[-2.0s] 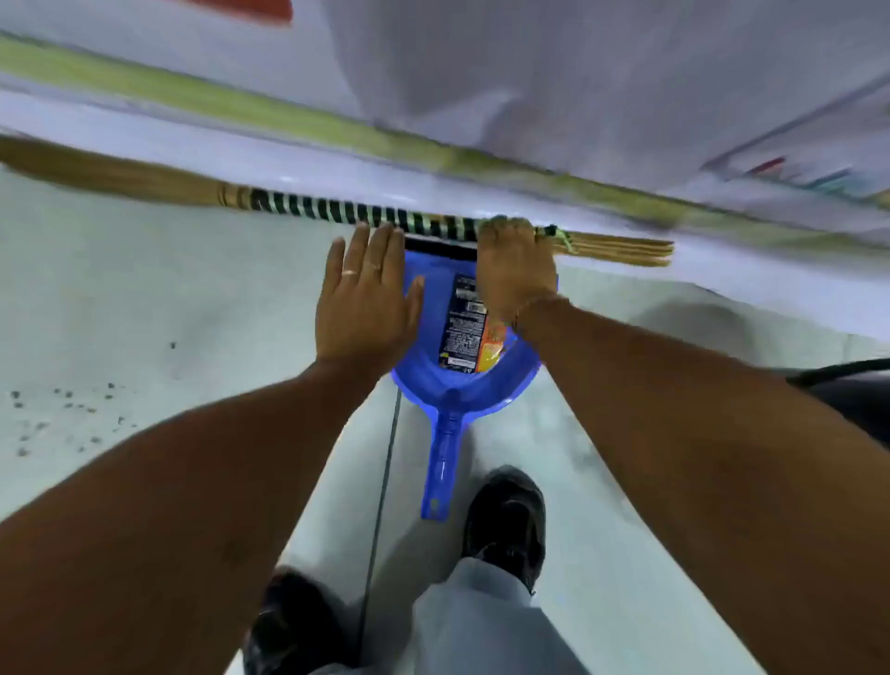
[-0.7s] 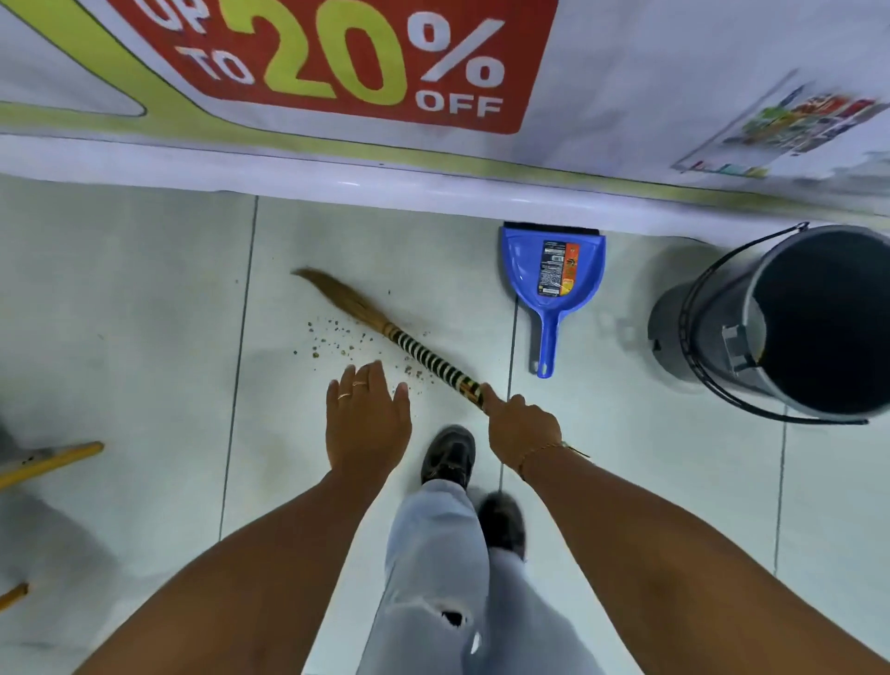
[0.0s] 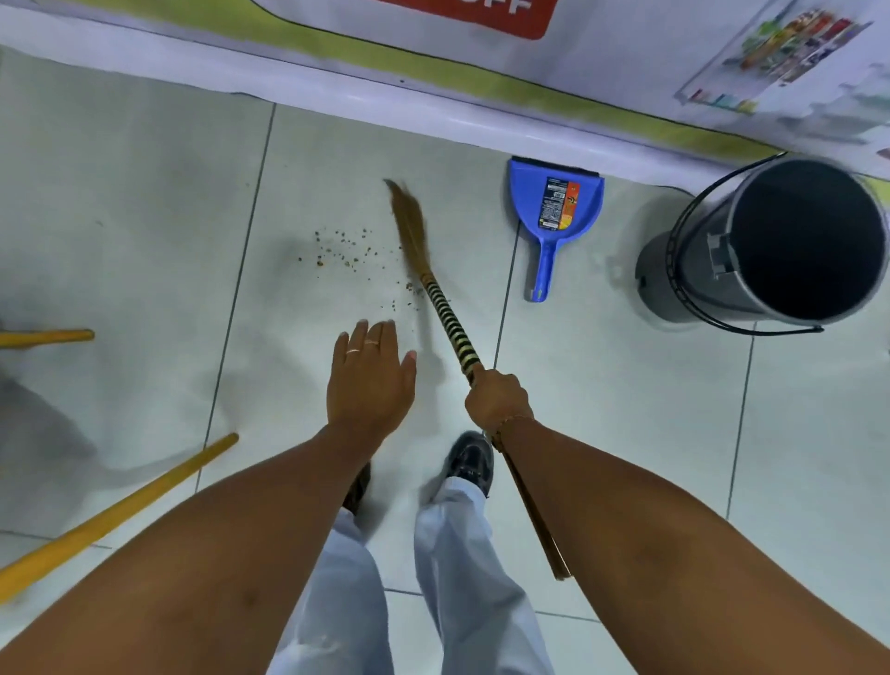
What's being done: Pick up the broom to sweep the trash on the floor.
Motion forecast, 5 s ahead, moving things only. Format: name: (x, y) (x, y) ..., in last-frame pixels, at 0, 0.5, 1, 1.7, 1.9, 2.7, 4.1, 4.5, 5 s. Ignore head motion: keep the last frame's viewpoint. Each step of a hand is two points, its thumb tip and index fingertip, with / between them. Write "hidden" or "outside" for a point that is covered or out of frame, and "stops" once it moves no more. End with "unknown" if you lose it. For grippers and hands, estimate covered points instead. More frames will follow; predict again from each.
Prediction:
straw broom with striped handle: (456, 337) (452, 368) (361, 416) (329, 401) (339, 460) (339, 376) (418, 286) (415, 167) (429, 254)
left hand: (406, 357)/(383, 328) (328, 367)/(311, 326) (230, 434)/(224, 401) (195, 420)/(182, 382) (199, 423)/(188, 386) (202, 379)/(190, 342) (331, 283)/(304, 256) (308, 250)/(277, 226) (306, 256)/(276, 233)
right hand: (475, 391)/(477, 377) (443, 441)/(455, 417) (343, 475)/(356, 466) (310, 469)/(330, 446) (301, 519)/(319, 505) (320, 425)/(339, 410) (459, 350)/(450, 326) (434, 211)/(440, 206) (492, 310)/(471, 290)

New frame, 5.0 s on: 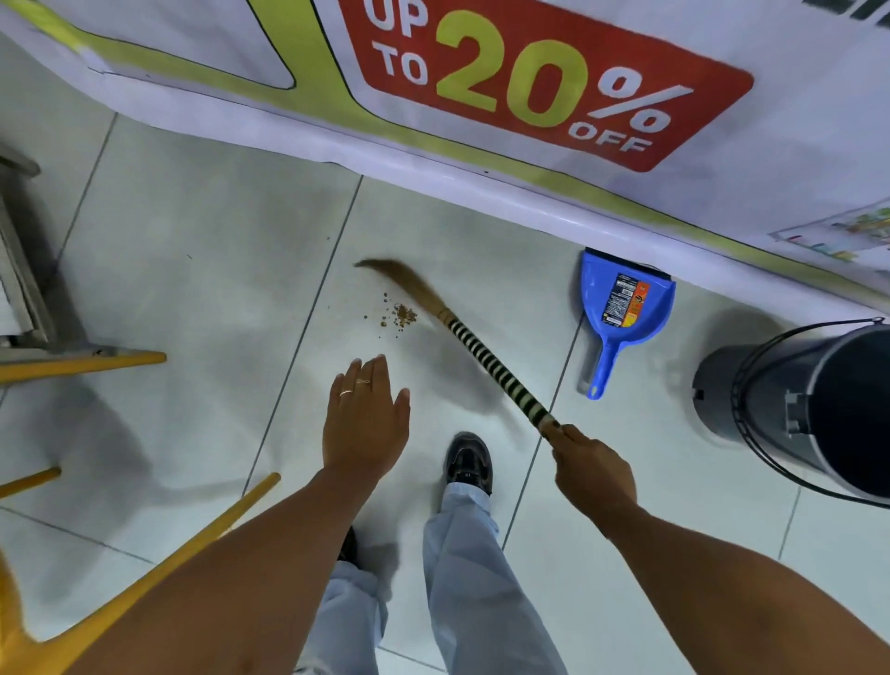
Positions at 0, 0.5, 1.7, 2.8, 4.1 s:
straw broom with striped handle: (508, 381) (449, 255) (293, 513) (418, 508) (439, 437)
left hand: (401, 393)/(375, 360) (385, 386)/(359, 357) (217, 514)/(204, 474) (226, 557)/(221, 516) (286, 519)/(279, 473)
right hand: (564, 456)/(544, 426) (481, 284)/(484, 274) (316, 577)/(323, 548) (407, 577)/(422, 547) (473, 493)/(475, 470)

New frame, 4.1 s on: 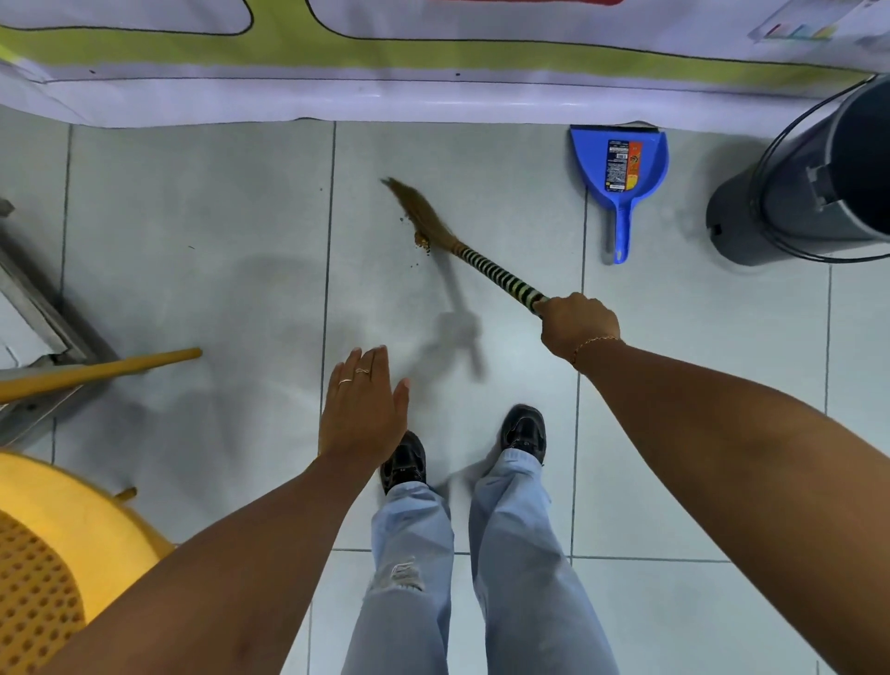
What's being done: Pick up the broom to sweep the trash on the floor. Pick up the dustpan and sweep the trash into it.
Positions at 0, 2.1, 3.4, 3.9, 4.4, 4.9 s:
straw broom with striped handle: (512, 285) (722, 246) (519, 290) (505, 329) (502, 338) (532, 250)
blue plastic dustpan: (620, 173) (590, 191) (385, 321) (360, 297) (360, 296) (401, 233)
small brown trash crumbs: (421, 239) (421, 239) (421, 239) (398, 270) (376, 299) (414, 237)
left hand: (404, 379)/(379, 348) (646, 222)/(617, 218) (366, 374)/(352, 359) (328, 329)/(315, 303) (325, 329)/(313, 303) (377, 298)/(361, 276)
right hand: (562, 319)/(553, 307) (733, 299)/(738, 291) (530, 323)/(535, 313) (551, 357)/(546, 347) (549, 366)/(543, 356) (539, 294)/(552, 259)

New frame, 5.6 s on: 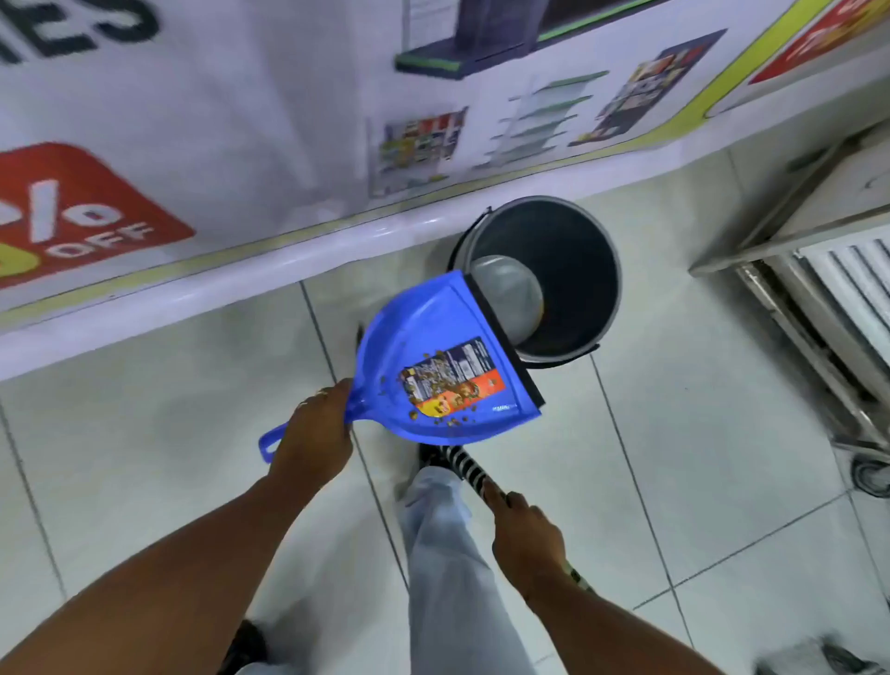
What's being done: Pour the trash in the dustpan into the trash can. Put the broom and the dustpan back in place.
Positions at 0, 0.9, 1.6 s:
straw broom with striped handle: (471, 473) (454, 430) (271, 290)
blue plastic dustpan: (431, 372) (464, 283) (156, 420)
left hand: (360, 416)/(362, 379) (399, 342)/(386, 329) (146, 512)/(135, 515)
right hand: (509, 518)/(490, 469) (490, 482)/(484, 435) (295, 285)/(279, 276)

